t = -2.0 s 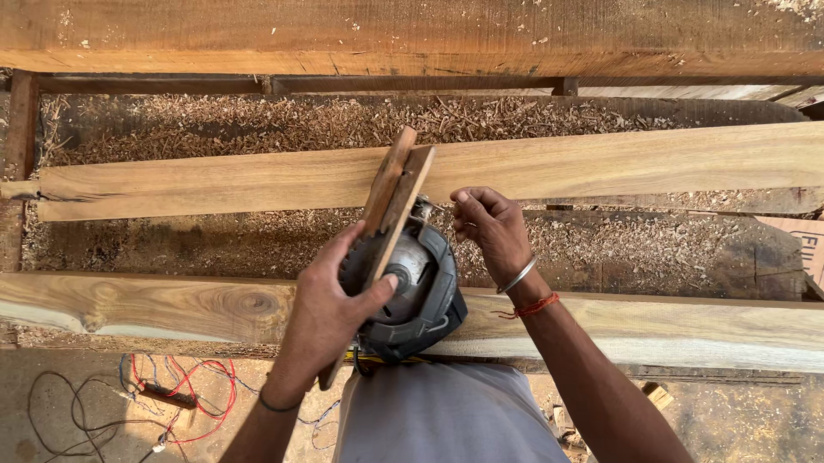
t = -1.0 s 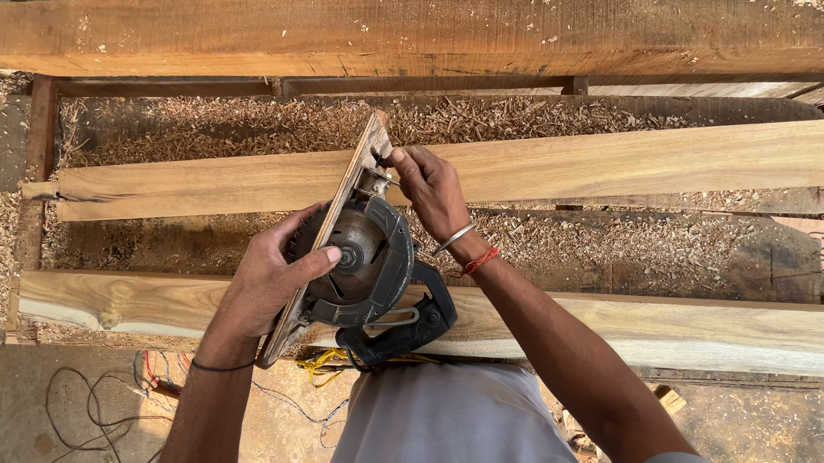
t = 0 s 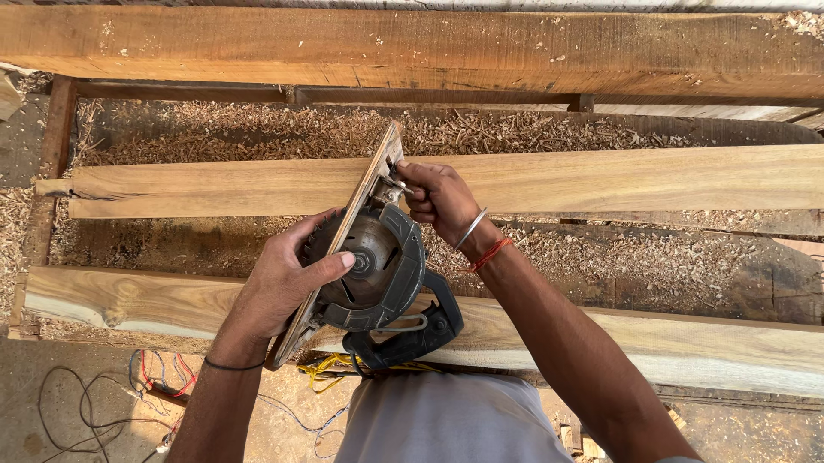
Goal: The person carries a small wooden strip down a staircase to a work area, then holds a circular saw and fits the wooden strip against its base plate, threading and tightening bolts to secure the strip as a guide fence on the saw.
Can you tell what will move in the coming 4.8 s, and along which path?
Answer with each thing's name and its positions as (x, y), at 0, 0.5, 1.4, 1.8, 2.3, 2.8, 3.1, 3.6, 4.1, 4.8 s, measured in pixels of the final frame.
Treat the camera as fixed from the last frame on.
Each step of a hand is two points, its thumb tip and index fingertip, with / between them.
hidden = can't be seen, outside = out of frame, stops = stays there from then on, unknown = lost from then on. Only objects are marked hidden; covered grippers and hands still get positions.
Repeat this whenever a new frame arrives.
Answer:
circular saw with plywood base plate: (373, 268) (373, 268) (374, 267) (371, 266) (427, 285) (439, 279) (446, 278) (449, 283) stops
small wooden strip: hidden hidden hidden hidden (399, 213) (408, 213) (405, 227) (401, 250) (398, 254) (394, 248)
small dark wing nut: hidden hidden hidden hidden hidden hidden (524, 299) (507, 339) (528, 338) (526, 337)
left hand: (352, 259)/(345, 219) (352, 261)/(348, 218) (351, 261)/(348, 218) (348, 259)/(348, 217) (417, 287)/(383, 225) (435, 282)/(395, 219) (442, 283)/(379, 218) (429, 355)/(402, 295) (417, 347)/(392, 295) (404, 356)/(370, 297)
right hand: (405, 162)/(408, 184) (408, 160)/(404, 175) (407, 188)/(399, 158) (406, 182)/(399, 156) (480, 228)/(466, 219) (524, 265)/(513, 255) (532, 303)/(519, 280) (512, 351)/(514, 323) (541, 344)/(545, 310) (504, 332)/(495, 306)

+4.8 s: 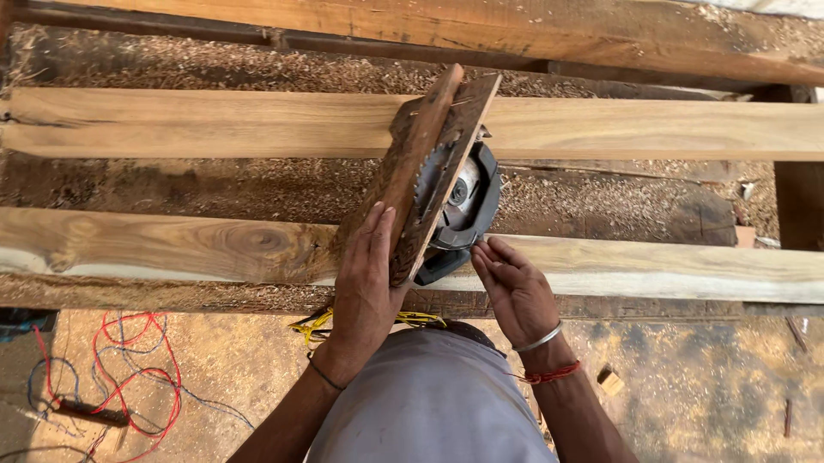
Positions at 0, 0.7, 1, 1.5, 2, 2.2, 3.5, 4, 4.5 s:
circular saw with plywood base plate: (457, 195) (457, 197) (456, 196) (457, 198) (456, 195) (454, 181) (387, 126) stops
small dark wing nut: (524, 257) (520, 259) (524, 244) (517, 237) hidden hidden hidden hidden hidden
left hand: (414, 276)/(388, 206) (412, 287)/(387, 209) (410, 287)/(387, 208) (407, 287)/(386, 214) (431, 268)/(392, 207) (430, 257)/(382, 197) (330, 195)/(335, 197) (338, 196)/(344, 197) (339, 195)/(349, 193)
right hand: (500, 258)/(488, 240) (535, 249)/(519, 235) (523, 248)/(515, 221) (526, 238)/(513, 223) (525, 242)/(505, 241) (521, 247)/(501, 244) (347, 206)/(355, 213) (343, 207)/(340, 210) (343, 211)/(346, 213)

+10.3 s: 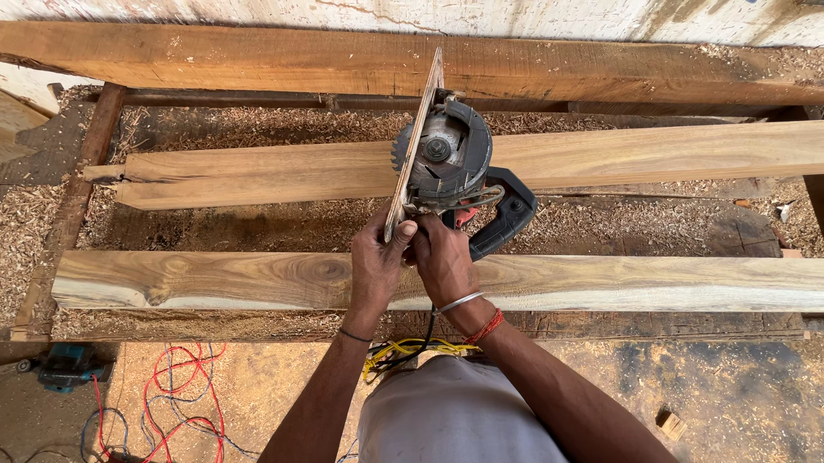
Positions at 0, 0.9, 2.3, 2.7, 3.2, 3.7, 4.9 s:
left hand: (415, 223)/(409, 204) (421, 223)/(418, 194) (448, 229)/(425, 196) (434, 226)/(425, 201) (425, 224)/(419, 198) (417, 228)/(408, 199) (395, 230)/(399, 226)
right hand: (411, 224)/(409, 229) (425, 235)/(429, 217) (454, 233)/(449, 239) (443, 227)/(448, 229) (428, 228)/(422, 226) (417, 231)/(416, 226) (408, 236)/(403, 232)

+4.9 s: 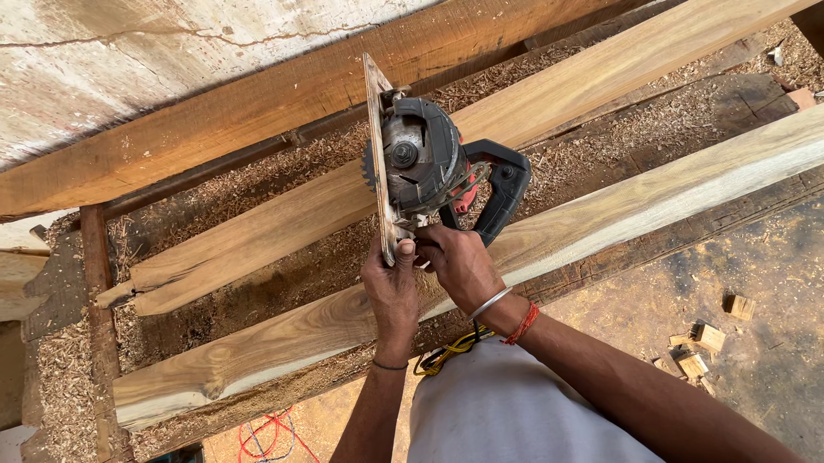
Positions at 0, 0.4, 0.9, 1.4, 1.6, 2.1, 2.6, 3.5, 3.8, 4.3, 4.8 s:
left hand: (409, 243)/(410, 235) (410, 243)/(410, 236) (409, 242)/(410, 232) (411, 243)/(409, 228) (413, 242)/(408, 226) (421, 237)/(411, 218) (423, 238)/(407, 216) (430, 237)/(409, 213) (431, 238)/(406, 210) (431, 239)/(410, 212) (431, 239)/(412, 215)
right hand: (423, 243)/(417, 240) (422, 241)/(424, 253) (419, 238)/(425, 254) (418, 245)/(421, 247) (423, 248)/(431, 253) (425, 236)/(426, 234) (429, 248)/(439, 250) (429, 247)/(442, 249) (430, 250)/(438, 238) (438, 252)/(442, 240) (433, 243)/(439, 252)

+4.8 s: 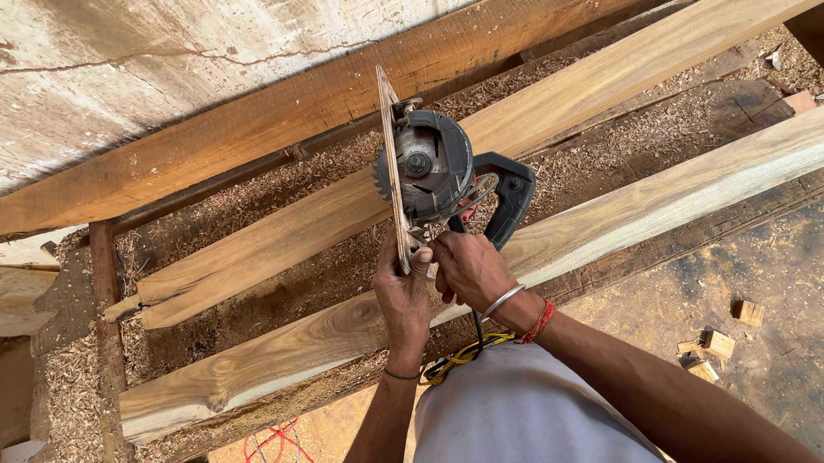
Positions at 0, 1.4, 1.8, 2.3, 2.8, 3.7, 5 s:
circular saw with plywood base plate: (434, 170) (442, 169) (442, 169) (430, 172) (399, 186) (432, 221) (388, 219)
small dark wing nut: hidden hidden hidden hidden (379, 116) (400, 139) (372, 142)
small dark wing nut: (426, 243) hidden hidden (426, 250) (387, 259) hidden hidden
left hand: (430, 249)/(411, 226) (440, 249)/(416, 222) (440, 249)/(415, 221) (421, 252)/(412, 236) (369, 258)/(383, 282) (418, 293)/(393, 279) (368, 301)/(359, 298)
right hand: (433, 253)/(440, 262) (436, 262)/(441, 252) (441, 263)/(436, 249) (434, 262)/(437, 257) (478, 208)/(473, 209) (522, 200)/(509, 186) (475, 211)/(460, 180)

